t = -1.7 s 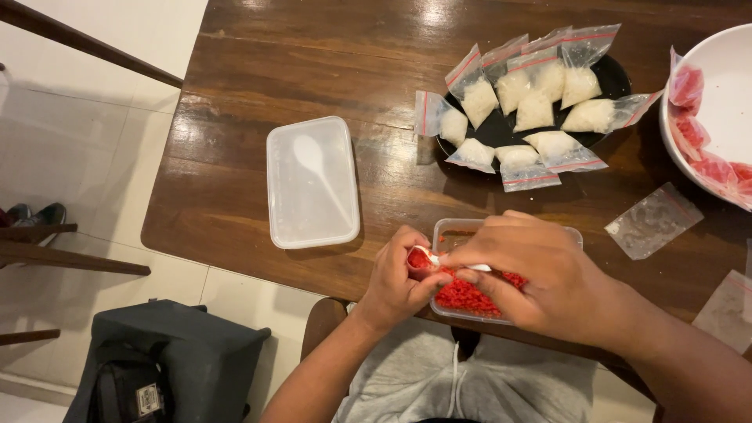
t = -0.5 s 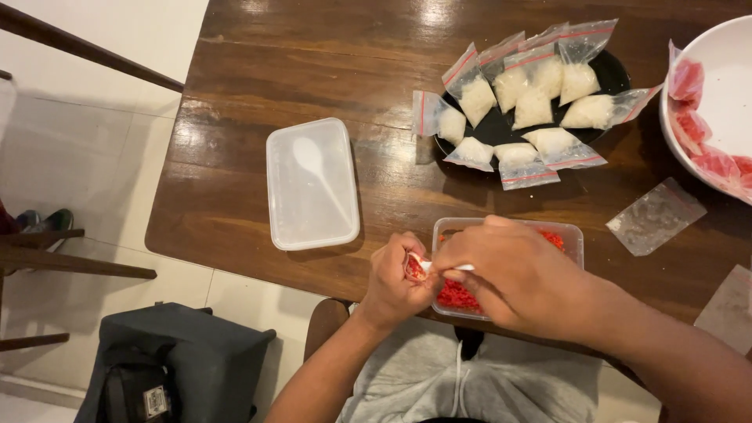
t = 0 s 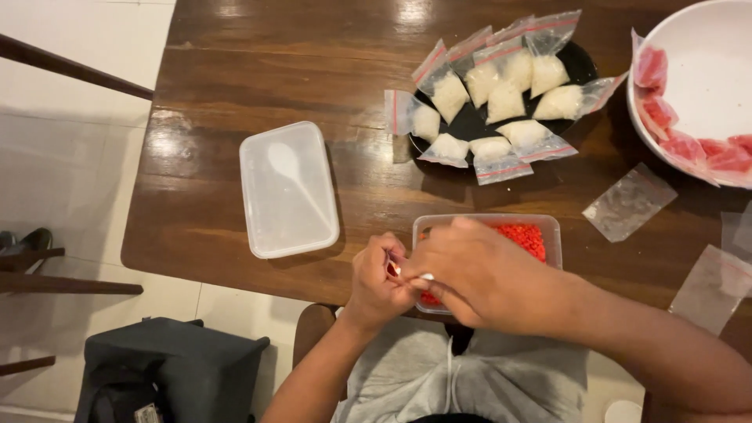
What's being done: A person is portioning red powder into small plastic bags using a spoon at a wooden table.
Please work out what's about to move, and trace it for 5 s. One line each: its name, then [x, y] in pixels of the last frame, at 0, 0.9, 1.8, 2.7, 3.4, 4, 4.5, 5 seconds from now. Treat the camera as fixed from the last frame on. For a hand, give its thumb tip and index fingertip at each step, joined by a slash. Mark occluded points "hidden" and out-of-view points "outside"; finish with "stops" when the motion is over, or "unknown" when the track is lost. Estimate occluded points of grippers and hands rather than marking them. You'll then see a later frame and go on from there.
white plastic spoon with red residue: [417, 276] [491, 253] [612, 277] [612, 277] [522, 277] [524, 290] [536, 281] [521, 281]
small zip bag of red powder: [394, 270] [349, 270] [572, 212] [605, 190] [391, 251] [400, 264] [403, 271] [401, 280]
left hand: [425, 287]/[398, 259] [345, 260]/[351, 220] [586, 216]/[621, 156] [651, 138]/[636, 126] [412, 249]/[388, 237] [428, 276]/[408, 245] [432, 283]/[399, 268] [424, 287]/[390, 278]
right hand: [421, 280]/[407, 280] [522, 238]/[519, 243] [676, 212]/[680, 196] [598, 220]/[601, 178] [543, 258]/[547, 242] [579, 306]/[562, 289] [606, 304]/[584, 294] [586, 289]/[571, 283]

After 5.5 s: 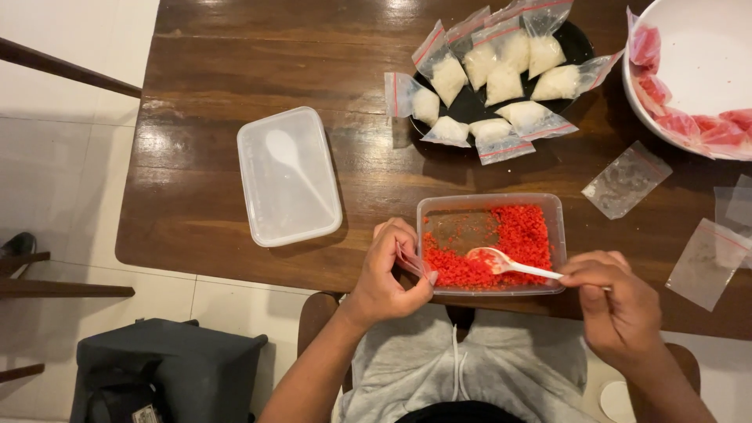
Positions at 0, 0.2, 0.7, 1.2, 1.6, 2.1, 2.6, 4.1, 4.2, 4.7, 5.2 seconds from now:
white plastic spoon with red residue: [523, 268] [512, 265] [498, 262] [496, 262] [501, 262] [501, 258] [467, 265] [422, 280] [426, 276] [410, 284] [408, 290]
small zip bag of red powder: [409, 262] [411, 263] [408, 260] [408, 261] [408, 260] [412, 258] [415, 259] [413, 266] [414, 267] [403, 278] [403, 277]
left hand: [432, 272]/[405, 260] [435, 275]/[412, 260] [430, 272]/[415, 255] [431, 271]/[414, 258] [431, 272]/[413, 256] [435, 270]/[417, 251] [435, 273]/[415, 252] [444, 284]/[417, 256] [438, 274]/[412, 259] [436, 295]/[411, 269] [427, 303]/[410, 268]
right hand: [583, 287]/[562, 282] [569, 279]/[548, 276] [541, 277]/[529, 272] [543, 274]/[530, 270] [552, 267]/[540, 267] [577, 279]/[558, 268] [539, 294]/[519, 287] [428, 293]/[423, 294] [456, 285]/[441, 278] [419, 294]/[414, 297] [414, 300]/[413, 302]

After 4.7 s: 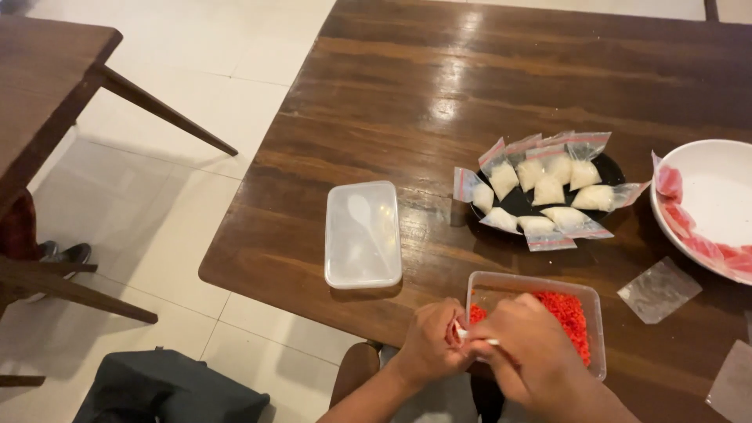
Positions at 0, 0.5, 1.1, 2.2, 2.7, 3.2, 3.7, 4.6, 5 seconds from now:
white plastic spoon with red residue: [468, 336] [466, 339] [535, 309] [582, 337] stops
small zip bag of red powder: [455, 335] [454, 334] [447, 328] [388, 325] [388, 318] [403, 318] [420, 326] [437, 326] [438, 324]
clear plastic tub of red powder: [536, 320] [536, 320] [536, 320] [536, 323] [565, 316] [567, 318] [567, 318] [572, 316] [578, 316]
left hand: [486, 352]/[460, 330] [478, 358]/[458, 330] [465, 324]/[453, 327] [393, 309]/[381, 312] [404, 314]/[388, 317] [419, 316]/[401, 321] [441, 323]/[420, 328] [461, 331]/[437, 334] [460, 331]/[437, 333]
right hand: [475, 346]/[465, 352] [471, 349]/[467, 354] [593, 302]/[561, 303] [412, 407]/[436, 340] [402, 372]/[447, 287] [395, 381]/[414, 288] [461, 382]/[469, 354] [540, 313]/[534, 293] [531, 329]/[533, 296]

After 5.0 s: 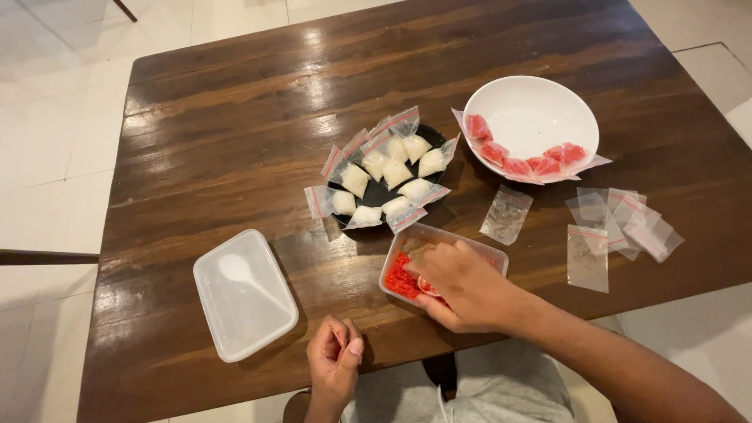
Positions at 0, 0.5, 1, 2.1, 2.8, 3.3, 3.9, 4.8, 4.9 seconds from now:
white plastic spoon with red residue: [430, 287] [430, 287] [430, 287] [430, 287] [430, 287] [447, 284] [463, 258] stops
small zip bag of red powder: [338, 342] [337, 342] [343, 346] [348, 340] [354, 341] [325, 346] [332, 329] [437, 288] [437, 280]
clear plastic tub of red powder: [443, 273] [442, 272] [429, 284] stops
left hand: [358, 338]/[343, 349] [357, 340]/[343, 351] [364, 338]/[348, 349] [367, 333]/[351, 347] [369, 340]/[343, 338] [309, 340]/[313, 328] [315, 328]/[326, 311] [425, 286]/[426, 285] [426, 283]/[429, 281]
right hand: [418, 302]/[409, 272] [423, 286]/[403, 263] [427, 268]/[416, 238] [468, 257]/[451, 245] [478, 286]/[487, 239] [483, 287]/[485, 266] outside/[373, 356] [437, 305]/[438, 287] [444, 293]/[435, 280]

